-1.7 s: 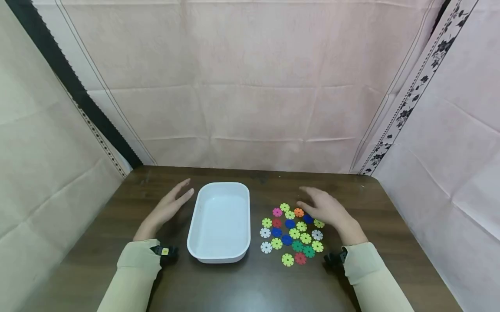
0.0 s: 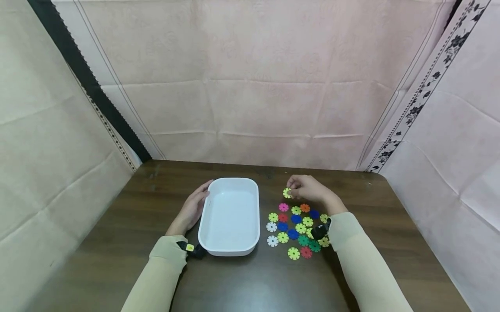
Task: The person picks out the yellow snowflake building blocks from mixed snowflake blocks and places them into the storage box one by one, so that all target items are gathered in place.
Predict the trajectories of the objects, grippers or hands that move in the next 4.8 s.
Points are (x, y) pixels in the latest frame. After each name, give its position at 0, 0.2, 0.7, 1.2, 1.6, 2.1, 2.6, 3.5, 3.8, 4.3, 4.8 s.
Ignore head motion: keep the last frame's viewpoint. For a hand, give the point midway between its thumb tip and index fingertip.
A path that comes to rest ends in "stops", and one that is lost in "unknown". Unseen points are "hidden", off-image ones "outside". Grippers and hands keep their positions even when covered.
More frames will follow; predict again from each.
yellow snowflake block: (287, 192) (278, 186) (239, 187) (226, 194) (221, 200) stops
right hand: (286, 191) (278, 185) (239, 184) (226, 193) (223, 194) (220, 192) (227, 183) (281, 197) (292, 205) (295, 209) (295, 210)

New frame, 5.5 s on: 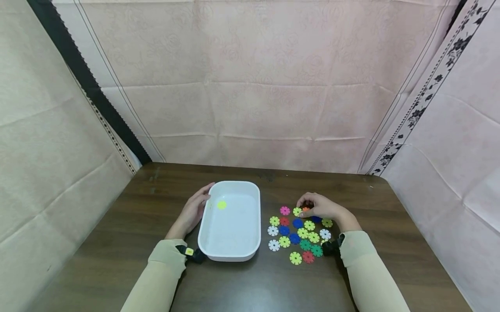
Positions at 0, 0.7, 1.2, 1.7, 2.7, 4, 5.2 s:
yellow snowflake block: (298, 211) (298, 203) (294, 197) (263, 190) (234, 203) stops
right hand: (297, 211) (299, 201) (293, 195) (263, 187) (232, 199) (234, 192) (271, 217)

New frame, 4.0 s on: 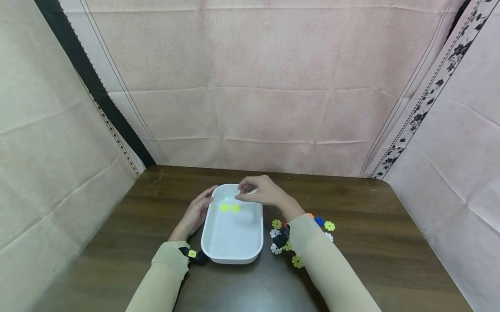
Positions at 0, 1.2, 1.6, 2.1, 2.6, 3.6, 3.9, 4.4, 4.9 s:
right hand: (236, 195) (273, 219) stops

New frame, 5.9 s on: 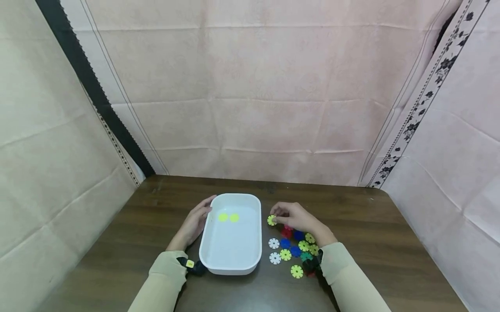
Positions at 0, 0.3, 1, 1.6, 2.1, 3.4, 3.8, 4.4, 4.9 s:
yellow snowflake block: (272, 220) (266, 212) (244, 215) (246, 217) hidden (246, 219) stops
right hand: (270, 218) (265, 210) (240, 212) (240, 215) (233, 217) (254, 212) (291, 213) (326, 229) (325, 234)

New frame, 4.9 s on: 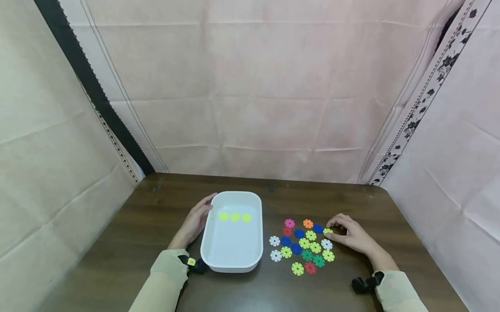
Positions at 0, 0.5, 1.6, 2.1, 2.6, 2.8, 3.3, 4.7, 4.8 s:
yellow snowflake block: (327, 231) (326, 229) (326, 224) (311, 212) (251, 198) (227, 198) (223, 224) stops
right hand: (325, 232) (324, 229) (327, 223) (312, 211) (250, 197) (227, 197) (222, 220) (222, 217) (224, 216)

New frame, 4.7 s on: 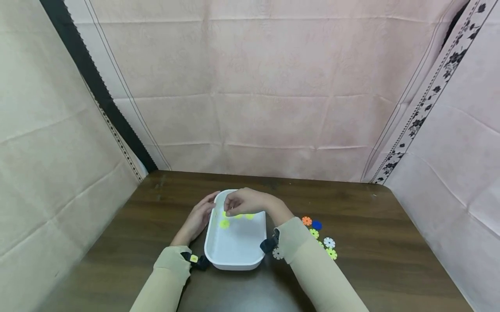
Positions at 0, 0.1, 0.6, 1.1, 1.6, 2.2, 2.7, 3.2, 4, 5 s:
yellow snowflake block: (314, 234) (314, 234) (314, 234) (314, 234) (314, 234) (312, 233) (312, 234) (314, 232) (318, 222) (291, 203)
right hand: (225, 214) (227, 213) (250, 209) (280, 218) (320, 219) (313, 230) (313, 233) (314, 233) (318, 220) (290, 202)

